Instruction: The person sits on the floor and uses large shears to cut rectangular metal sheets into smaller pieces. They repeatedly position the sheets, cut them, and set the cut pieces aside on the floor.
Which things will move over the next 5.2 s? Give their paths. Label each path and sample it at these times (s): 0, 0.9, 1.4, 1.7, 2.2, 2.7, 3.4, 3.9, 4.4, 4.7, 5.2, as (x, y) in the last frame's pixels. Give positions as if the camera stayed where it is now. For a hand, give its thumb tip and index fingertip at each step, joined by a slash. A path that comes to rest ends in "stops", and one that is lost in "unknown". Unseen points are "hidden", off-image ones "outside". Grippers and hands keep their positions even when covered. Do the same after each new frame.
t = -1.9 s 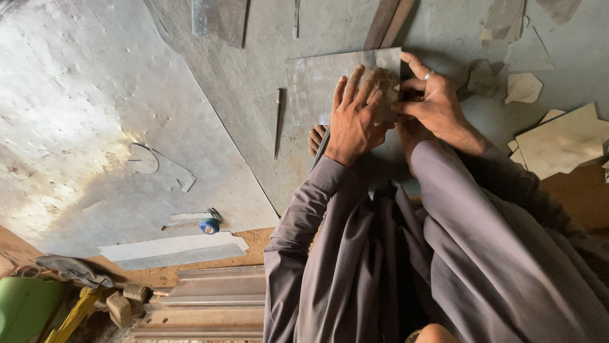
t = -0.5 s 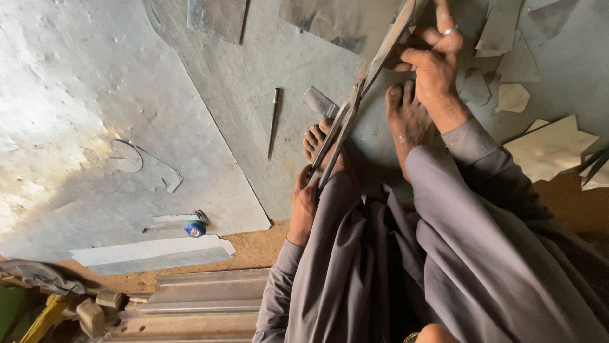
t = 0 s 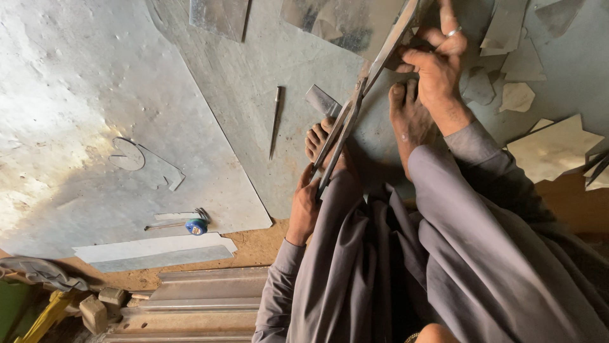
large metal shears: (356, 97) (371, 82) (371, 80) (371, 84) (373, 79) (369, 82) (376, 74) (378, 60) stops
rectangular metal sheet: (346, 17) (358, 6) (359, 13) (350, 20) (347, 17) (338, 21) outside outside outside outside (363, 53)
small notched metal template: hidden hidden hidden hidden hidden hidden (429, 72) (368, 91) (340, 107) (348, 93) (388, 71)
narrow metal strip: hidden hidden hidden hidden hidden hidden hidden (484, 45) outside stops
left hand: (327, 191)/(326, 174) (328, 169)/(311, 174) (328, 173)/(310, 176) (332, 176)/(319, 177) (328, 168)/(314, 171) (331, 166)/(317, 173) (341, 160)/(312, 171) (366, 102)/(360, 100) (341, 113)/(336, 114) (350, 103)/(342, 103) (389, 82)/(381, 46)
right hand: (409, 54)/(443, 1) (413, 51)/outside (414, 60)/outside (404, 66)/(442, 5) (402, 68)/(442, 10) (397, 70)/(432, 11) (422, 100)/(453, 54) (468, 65)/(479, 46) (365, 35)/outside (390, 20)/outside (404, 61)/(426, 31)

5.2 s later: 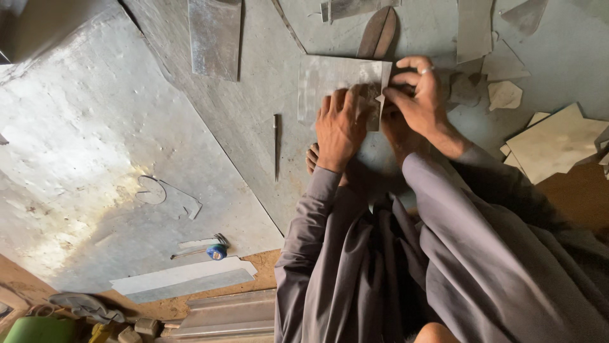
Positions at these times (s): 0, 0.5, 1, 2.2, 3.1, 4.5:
large metal shears: (360, 93) (360, 93) (360, 93) (360, 93) (350, 118) (359, 111)
rectangular metal sheet: (344, 91) (343, 92) (344, 92) (344, 90) (350, 32) (353, 45)
left hand: (371, 114)/(358, 84) (366, 134)/(371, 85) (367, 136)/(374, 86) (371, 131)/(375, 89) (329, 208)/(327, 195) (336, 201)/(321, 192)
right hand: (385, 92)/(400, 64) (386, 97)/(390, 64) (384, 104)/(388, 65) (379, 108)/(389, 63) (398, 49)/(416, 5) (395, 77)/(420, 21)

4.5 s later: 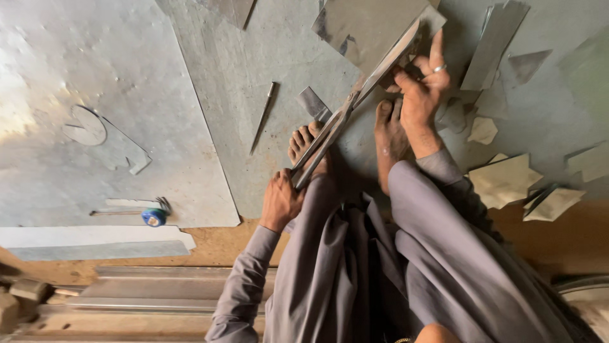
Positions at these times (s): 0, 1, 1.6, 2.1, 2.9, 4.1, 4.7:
large metal shears: (353, 98) (358, 96) (356, 96) (358, 97) (358, 91) (367, 82) (367, 82)
rectangular metal sheet: (371, 29) (368, 32) (364, 35) (362, 35) (340, 20) (337, 21) (352, 88)
small notched metal template: hidden hidden hidden hidden (399, 86) (283, 22) (367, 88)
left hand: (304, 186)/(290, 174) (309, 175)/(291, 176) (311, 170)/(289, 172) (312, 170)/(296, 174) (322, 165)/(291, 170) (307, 45)/(295, 50) (360, 104)/(351, 88)
right hand: (400, 74)/(437, 29) (397, 81)/(433, 37) (394, 89)/(427, 45) (386, 86)/(424, 46) (393, 107)/(414, 82) (399, 79)/(407, 57) (382, 103)/(397, 69)

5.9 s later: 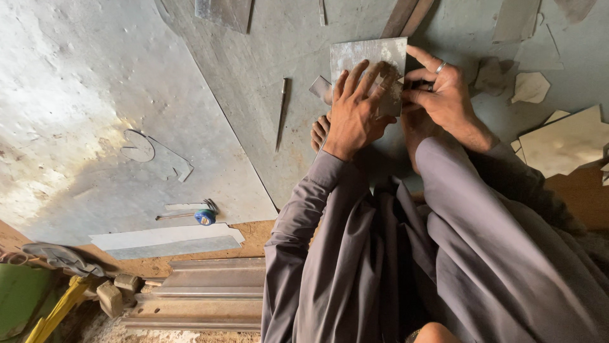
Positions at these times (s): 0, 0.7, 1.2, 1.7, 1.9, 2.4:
large metal shears: (376, 76) (376, 76) (375, 73) (360, 97) (360, 88) (362, 83)
rectangular metal sheet: (368, 78) (368, 78) (392, 53) outside outside (380, 8)
small notched metal template: (390, 84) (391, 81) (418, 55) outside hidden hidden
left hand: (391, 121)/(394, 74) (391, 117)/(394, 77) (347, 158)/(343, 128) (317, 190)/(318, 177) (326, 183)/(325, 166) (326, 182)/(327, 165)
right hand: (405, 92)/(407, 48) (399, 97)/(409, 45) (423, 76)/(440, 18) outside (436, 12)/outside (418, 34)/outside

